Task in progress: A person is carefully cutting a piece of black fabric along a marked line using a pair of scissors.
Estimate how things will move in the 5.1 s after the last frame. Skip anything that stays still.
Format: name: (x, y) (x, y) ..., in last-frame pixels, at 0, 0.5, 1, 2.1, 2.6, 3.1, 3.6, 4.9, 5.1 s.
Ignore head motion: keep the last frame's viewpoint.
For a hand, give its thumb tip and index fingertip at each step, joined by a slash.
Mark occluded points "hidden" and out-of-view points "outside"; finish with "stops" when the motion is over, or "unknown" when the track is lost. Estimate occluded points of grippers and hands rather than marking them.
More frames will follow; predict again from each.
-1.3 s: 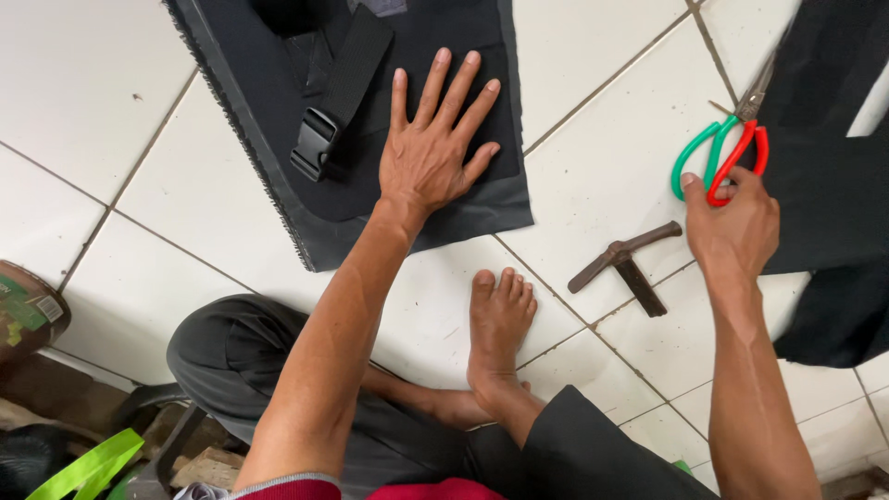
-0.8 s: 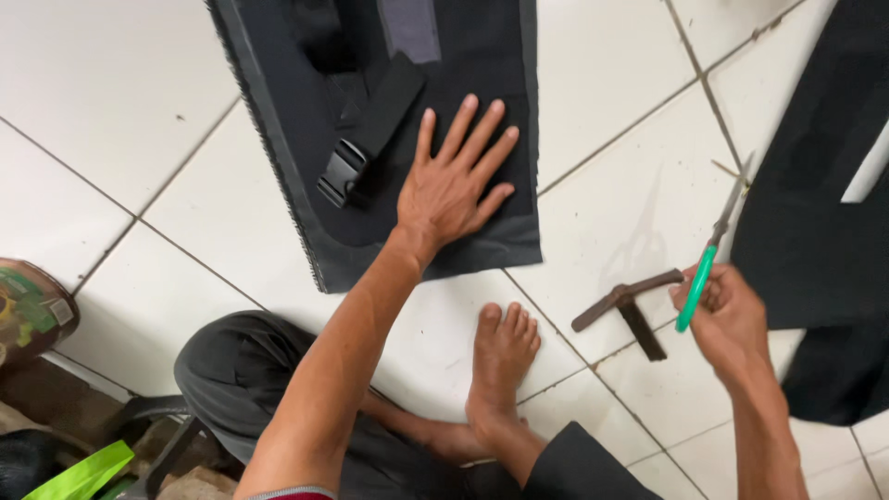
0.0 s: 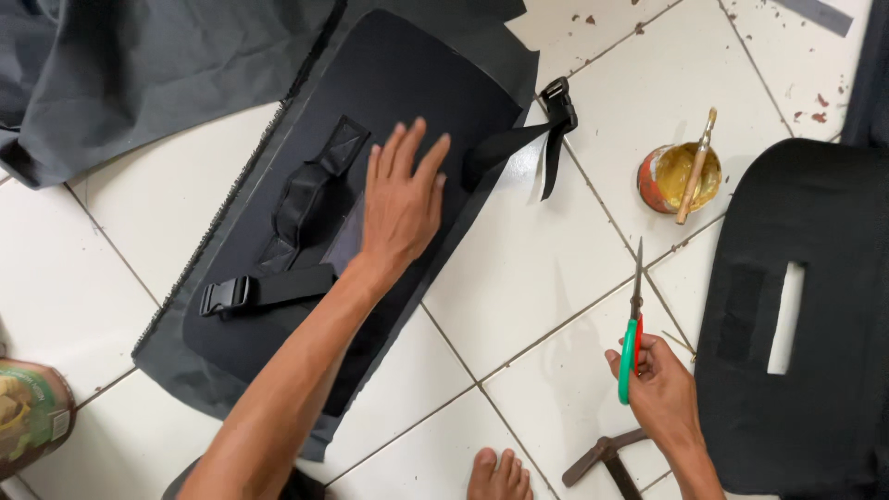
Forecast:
scissors with red and green handles: (635, 319) (655, 300) (567, 254) (567, 371) (560, 388) (544, 370) (545, 369) (540, 363) (541, 362)
black fabric panel with straps and buckles: (354, 208) (333, 195) (317, 225) (335, 233) (345, 258) (345, 260) (350, 268) (350, 267) (349, 260)
left hand: (435, 184)/(446, 148) (468, 220)/(483, 183) (425, 278)/(430, 258) (491, 252)/(506, 227) (513, 283)/(508, 240) (513, 283)/(508, 240) (512, 281)/(507, 241) stops
right hand: (611, 361)/(620, 358) (633, 343)/(644, 324) (545, 303)/(566, 296) (574, 401)/(554, 408) (571, 410)/(537, 416) (553, 389)/(525, 397) (547, 384)/(529, 399) (543, 381)/(526, 395) (541, 379)/(526, 393)

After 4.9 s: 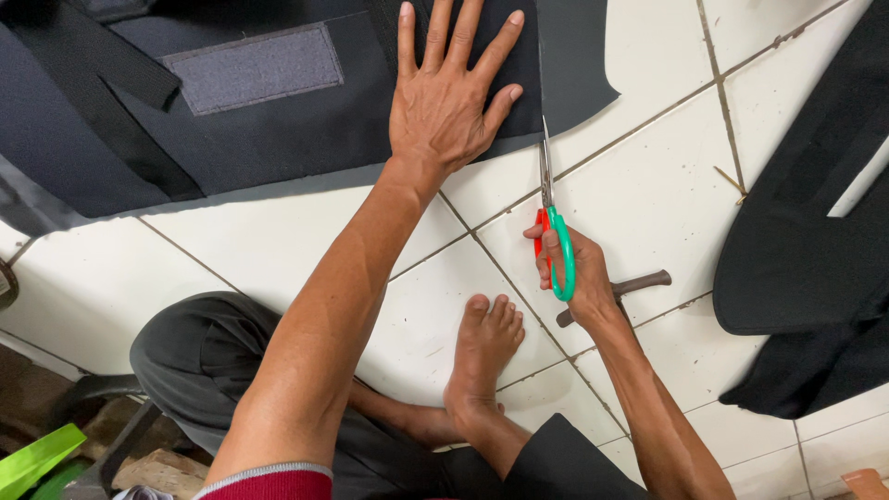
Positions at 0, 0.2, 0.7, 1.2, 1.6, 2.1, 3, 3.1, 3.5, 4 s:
scissors with red and green handles: (549, 210) (549, 209) (549, 209) (553, 202) (555, 193) (555, 193) (558, 184) stops
black fabric panel with straps and buckles: (278, 76) (272, 65) (268, 58) (272, 61) (279, 71) (282, 75) (281, 80) (283, 82) (282, 86) (284, 94)
left hand: (522, 95)/(522, 23) (525, 88)/(524, 19) (518, 89)/(523, 19) (515, 88)/(523, 22) (515, 86)/(520, 21) (515, 85)/(522, 20) (517, 83)/(521, 19) (515, 81)/(520, 22) (510, 79)/(520, 23) (506, 79)/(518, 29)
right hand: (549, 233)/(527, 246) (548, 230)/(527, 244) (550, 233)/(527, 244) (551, 226)/(529, 238) (554, 216)/(531, 230) (550, 219)/(536, 234) (558, 204)/(538, 227) (553, 200)/(537, 223) (554, 199)/(540, 226) (545, 205)/(542, 227)

